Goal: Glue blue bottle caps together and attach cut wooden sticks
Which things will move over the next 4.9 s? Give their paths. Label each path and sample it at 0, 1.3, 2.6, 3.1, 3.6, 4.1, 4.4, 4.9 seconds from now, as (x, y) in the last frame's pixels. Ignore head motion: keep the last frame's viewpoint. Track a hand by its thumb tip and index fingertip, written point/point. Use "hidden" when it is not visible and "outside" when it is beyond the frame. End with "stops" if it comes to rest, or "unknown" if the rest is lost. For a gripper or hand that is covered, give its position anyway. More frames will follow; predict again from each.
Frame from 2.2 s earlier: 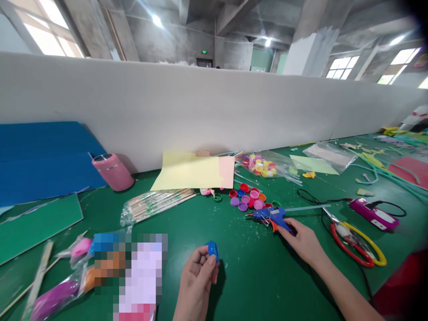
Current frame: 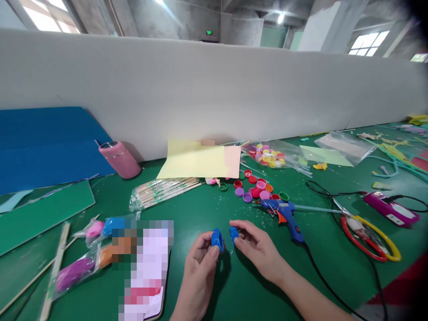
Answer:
blue bottle cap: (217, 240) (227, 243) (230, 243) (230, 243) (227, 245) (226, 245) (228, 245) (230, 246)
blue bottle cap: (234, 235) (235, 243) (238, 242) (238, 243) (234, 244) (233, 243) (235, 243) (238, 245)
left hand: (218, 245)/(219, 236) (233, 251)/(228, 239) (232, 255)/(230, 235) (232, 255)/(230, 234) (229, 247)/(229, 244) (228, 246)/(229, 246) (232, 247)/(230, 243) (233, 251)/(230, 245)
right hand: (236, 241)/(230, 226) (237, 256)/(229, 234) (240, 252)/(234, 236) (240, 252)/(233, 236) (239, 254)/(233, 233) (237, 253)/(231, 234) (238, 258)/(233, 235) (239, 258)/(233, 239)

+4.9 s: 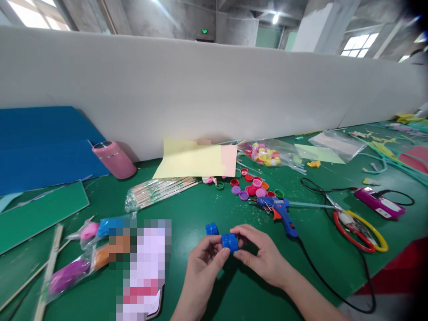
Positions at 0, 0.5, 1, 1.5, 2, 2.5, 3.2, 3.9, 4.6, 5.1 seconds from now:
blue bottle cap: (226, 243) (226, 241) (225, 238) (219, 245) (225, 250) (229, 253) (227, 251) (229, 252) (228, 251) (214, 241)
blue bottle cap: (233, 242) (233, 241) (232, 240) (225, 248) (230, 256) (234, 259) (232, 258) (234, 259) (233, 258) (219, 248)
left hand: (229, 248)/(226, 242) (229, 247)/(227, 237) (227, 248)/(225, 232) (224, 252)/(220, 234) (228, 259)/(228, 241) (230, 263)/(233, 244) (230, 261)/(233, 243) (233, 261)/(236, 245) (230, 261)/(235, 243) (223, 246)/(216, 230)
right hand: (235, 254)/(229, 236) (236, 254)/(230, 234) (233, 253)/(231, 233) (231, 258)/(227, 246) (237, 248)/(230, 252) (239, 249)/(237, 259) (239, 249)/(237, 257) (243, 245)/(245, 253) (241, 250)/(241, 258) (245, 233)/(242, 233)

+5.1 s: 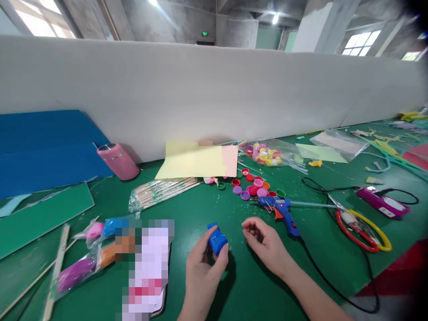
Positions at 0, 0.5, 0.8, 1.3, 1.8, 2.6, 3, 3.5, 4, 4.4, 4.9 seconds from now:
blue bottle cap: (216, 240) (216, 240) (224, 233) (223, 240) stops
blue bottle cap: (221, 246) (221, 245) (232, 233) (230, 240) (230, 241) (230, 238) (230, 241) (228, 239) (228, 239) (231, 243) (232, 241)
left hand: (225, 245)/(218, 229) (227, 245)/(221, 233) (222, 242)/(222, 230) (226, 242)/(227, 240) (229, 244)/(225, 238) (227, 241)/(226, 237) (223, 240)/(224, 246) (222, 239)/(221, 252) (220, 237)/(220, 249) (220, 238)/(222, 253) (230, 245)/(227, 234)
right hand: (246, 232)/(244, 232) (227, 255)/(221, 232) (230, 245)/(229, 224) (230, 255)/(226, 231) (230, 254)/(225, 232) (230, 251)/(225, 230) (229, 253)/(223, 239) (228, 249)/(224, 244) (229, 244)/(232, 249) (228, 258)/(222, 230) (228, 255)/(223, 228)

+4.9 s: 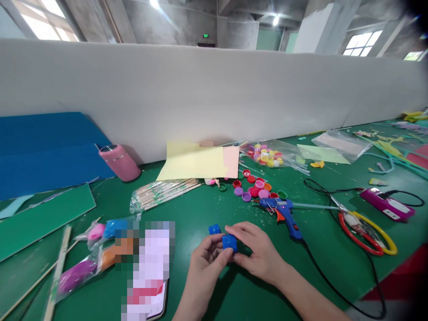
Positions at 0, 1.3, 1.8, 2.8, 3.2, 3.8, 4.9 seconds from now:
left hand: (231, 248)/(228, 236) (228, 244)/(231, 237) (223, 241)/(228, 234) (231, 250)/(224, 228) (235, 252)/(227, 229) (235, 250)/(232, 240) (238, 259)/(238, 242)
right hand: (230, 257)/(224, 230) (228, 263)/(223, 238) (227, 266)/(224, 227) (240, 246)/(231, 226) (236, 246)/(230, 235) (233, 261)/(227, 238) (239, 263)/(229, 241)

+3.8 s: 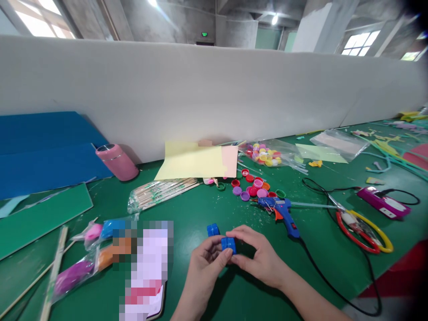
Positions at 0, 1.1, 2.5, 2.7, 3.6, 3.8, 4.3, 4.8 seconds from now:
blue hot glue gun: (282, 210) (282, 210) (279, 203) (280, 199) (291, 186) (287, 189) (286, 190) (301, 180)
blue bottle cap: (225, 245) (228, 248) (249, 251) (247, 250) (242, 246) stops
blue bottle cap: (232, 245) (235, 248) (254, 255) (252, 254) (247, 249) stops
pink bottle cap: (262, 193) (262, 193) (262, 193) (262, 193) (262, 193) (262, 193) (273, 187) (262, 194)
pile of colorful bottle caps: (253, 187) (253, 187) (253, 187) (253, 187) (244, 184) (237, 182) (237, 186) (237, 186)
left hand: (233, 249)/(230, 240) (236, 258)/(236, 241) (257, 255)/(248, 231) (267, 221)/(263, 206) (271, 202)/(274, 194) (260, 197)/(267, 191) (279, 198)/(272, 185) (268, 198)/(265, 199)
right hand: (231, 260)/(225, 238) (237, 263)/(227, 240) (283, 214)/(283, 199) (285, 210)/(285, 195) (295, 198)/(298, 184) (291, 199)/(293, 187) (292, 202)/(292, 189) (302, 194)/(311, 177)

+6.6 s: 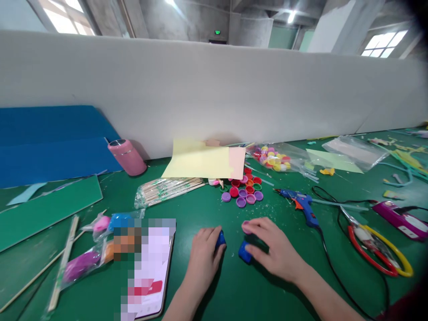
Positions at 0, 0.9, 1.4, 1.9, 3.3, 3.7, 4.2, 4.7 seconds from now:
blue bottle cap: (243, 251) (247, 227) stops
blue bottle cap: (248, 255) (251, 230) stops
pink bottle cap: (248, 227) (250, 213) (250, 213) (250, 213) hidden hidden hidden hidden
bunch of long wooden sticks: (64, 261) (64, 261) (64, 261) (64, 261) (64, 261) (64, 261) (44, 252) (21, 241)
left hand: (220, 243)/(225, 229) (227, 254)/(227, 230) (225, 251)/(225, 235) (225, 251)/(225, 236) (228, 249)/(222, 227) (222, 243)/(218, 225) unknown
right hand: (248, 246)/(241, 227) (272, 228)/(266, 220) unknown

